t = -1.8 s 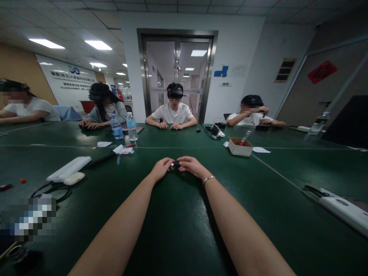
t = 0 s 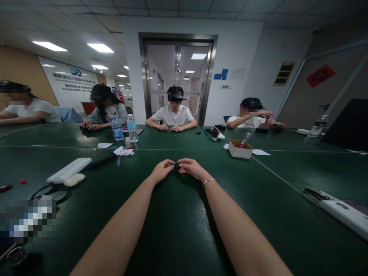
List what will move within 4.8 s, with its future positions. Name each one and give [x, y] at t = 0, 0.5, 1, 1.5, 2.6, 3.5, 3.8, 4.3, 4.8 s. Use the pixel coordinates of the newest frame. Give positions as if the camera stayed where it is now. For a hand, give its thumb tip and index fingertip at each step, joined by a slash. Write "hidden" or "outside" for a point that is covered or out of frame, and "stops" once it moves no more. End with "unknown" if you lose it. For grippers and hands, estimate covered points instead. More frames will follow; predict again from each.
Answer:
left hand: [173, 166]/[175, 164] [173, 164]/[176, 164] [173, 165]/[176, 164] [168, 157]/[172, 162] [175, 165]/[174, 170] [173, 163]/[173, 171] [173, 164]/[173, 170] [173, 165]/[173, 166] [174, 165]/[173, 165]

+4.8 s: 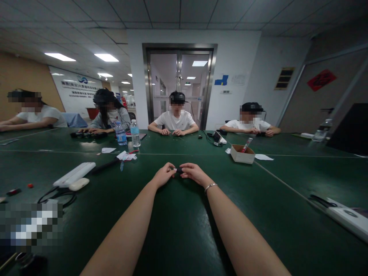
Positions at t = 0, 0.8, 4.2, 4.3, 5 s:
left hand: [176, 169]/[175, 169] [176, 169]/[175, 171] [214, 179]/[220, 176] [193, 162]/[197, 159] [175, 170]/[176, 170]

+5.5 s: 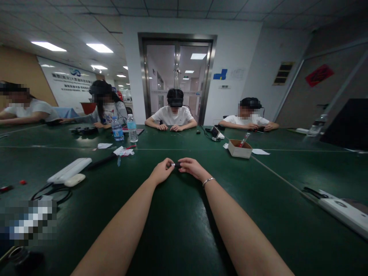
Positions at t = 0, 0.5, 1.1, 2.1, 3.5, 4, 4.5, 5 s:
left hand: [174, 166]/[174, 164] [174, 164]/[174, 168] [174, 165]/[176, 164] [174, 164]/[175, 162] [173, 165]/[174, 161] [174, 166]/[174, 160] [170, 160]/[161, 151] [174, 165]/[174, 161]

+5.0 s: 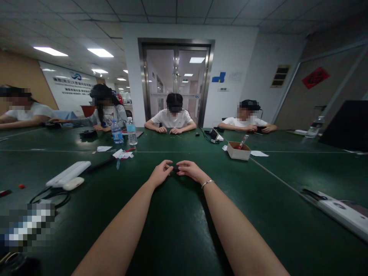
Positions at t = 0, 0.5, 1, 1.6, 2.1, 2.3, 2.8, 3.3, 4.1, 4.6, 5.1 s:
left hand: [173, 168]/[173, 163] [172, 168]/[173, 165] [171, 170]/[172, 162] [173, 168]/[172, 161] [171, 166]/[172, 163] [171, 168]/[172, 163] [171, 165]/[172, 165] [171, 165]/[172, 167] [170, 162]/[169, 172] [173, 165]/[171, 172] [175, 166]/[172, 171]
right hand: [179, 169]/[177, 165] [179, 169]/[177, 165] [179, 169]/[177, 165] [179, 169]/[177, 164] [179, 169]/[177, 164] [179, 169]/[177, 164] [179, 169]/[177, 164] [179, 169]/[177, 165] [177, 172]/[176, 166] [171, 178]/[170, 172] [169, 176]/[173, 172]

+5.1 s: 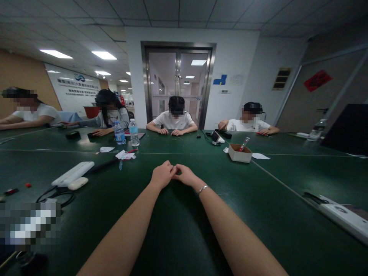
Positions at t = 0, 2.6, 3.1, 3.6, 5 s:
left hand: [177, 168]/[174, 173] [178, 171]/[178, 169] [178, 171]/[178, 169] [178, 171]/[177, 169] [175, 166]/[173, 165]

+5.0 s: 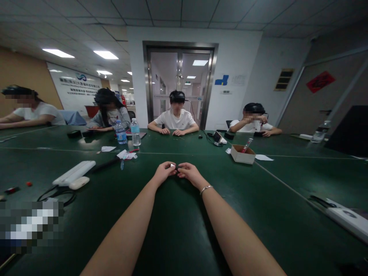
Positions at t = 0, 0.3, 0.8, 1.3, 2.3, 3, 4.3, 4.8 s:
left hand: [177, 166]/[175, 165] [176, 167]/[175, 165] [177, 166]/[176, 167] [174, 165]/[173, 174] stops

